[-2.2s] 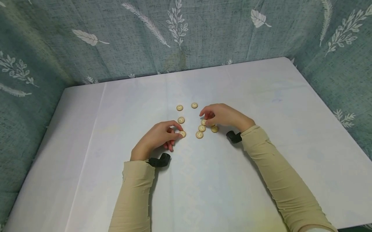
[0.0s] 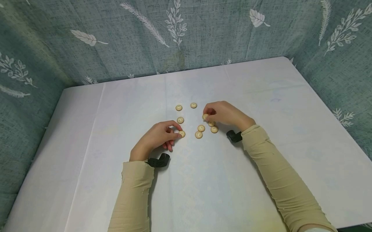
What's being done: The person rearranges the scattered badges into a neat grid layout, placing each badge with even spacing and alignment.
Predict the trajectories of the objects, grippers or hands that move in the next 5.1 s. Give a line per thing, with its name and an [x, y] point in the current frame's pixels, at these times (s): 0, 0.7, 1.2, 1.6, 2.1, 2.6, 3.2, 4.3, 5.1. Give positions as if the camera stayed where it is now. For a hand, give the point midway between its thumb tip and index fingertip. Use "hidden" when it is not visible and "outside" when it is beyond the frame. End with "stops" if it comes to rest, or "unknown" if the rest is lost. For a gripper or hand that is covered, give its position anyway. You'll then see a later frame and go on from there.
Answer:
round gold badge: [206, 117] [208, 114] [205, 115] [201, 116] [197, 115] stops
right hand: [201, 118] [203, 115] [200, 115] [197, 115] [193, 114] [192, 115] [192, 115] [190, 117] [201, 116]

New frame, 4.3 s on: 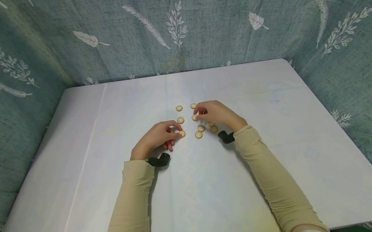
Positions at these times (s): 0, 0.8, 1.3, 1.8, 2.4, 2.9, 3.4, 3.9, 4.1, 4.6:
right hand: [191, 117] [201, 116] [199, 121] [196, 129] [195, 132] [195, 133] [195, 132] [195, 131] stops

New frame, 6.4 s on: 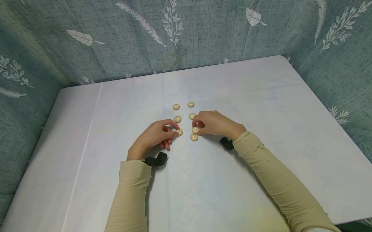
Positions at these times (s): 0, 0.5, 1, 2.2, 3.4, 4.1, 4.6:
round gold badge: [194, 137] [194, 137] [194, 137] [195, 140] [196, 140] [207, 121] [216, 115]
right hand: [191, 131] [193, 125] [193, 130] [190, 140] [191, 142] [201, 124] [211, 115]

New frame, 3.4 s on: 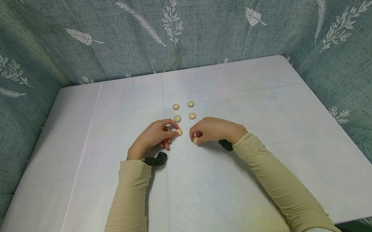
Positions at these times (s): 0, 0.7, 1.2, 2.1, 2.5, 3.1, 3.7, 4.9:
round gold badge: [196, 140] [206, 121] [216, 114] [214, 112] [210, 108] [205, 102] stops
right hand: [190, 142] [201, 123] [211, 115] [209, 113] [205, 108] [199, 102] stops

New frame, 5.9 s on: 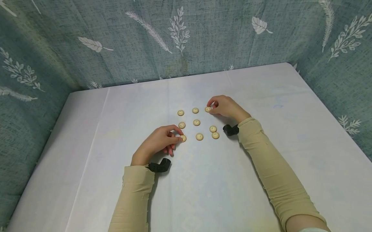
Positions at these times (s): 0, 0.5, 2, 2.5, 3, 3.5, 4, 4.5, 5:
right hand: [204, 110] [204, 110] [205, 110] [206, 110] [206, 109] [207, 102] [210, 107] [211, 117] [211, 125]

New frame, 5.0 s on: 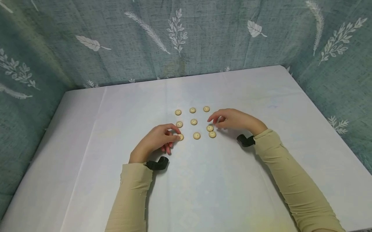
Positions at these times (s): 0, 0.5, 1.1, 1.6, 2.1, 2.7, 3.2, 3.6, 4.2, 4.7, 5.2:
round gold badge: [210, 128] [210, 128] [211, 129] [212, 129] [214, 126] [215, 123] [214, 119] [213, 119] [209, 119] stops

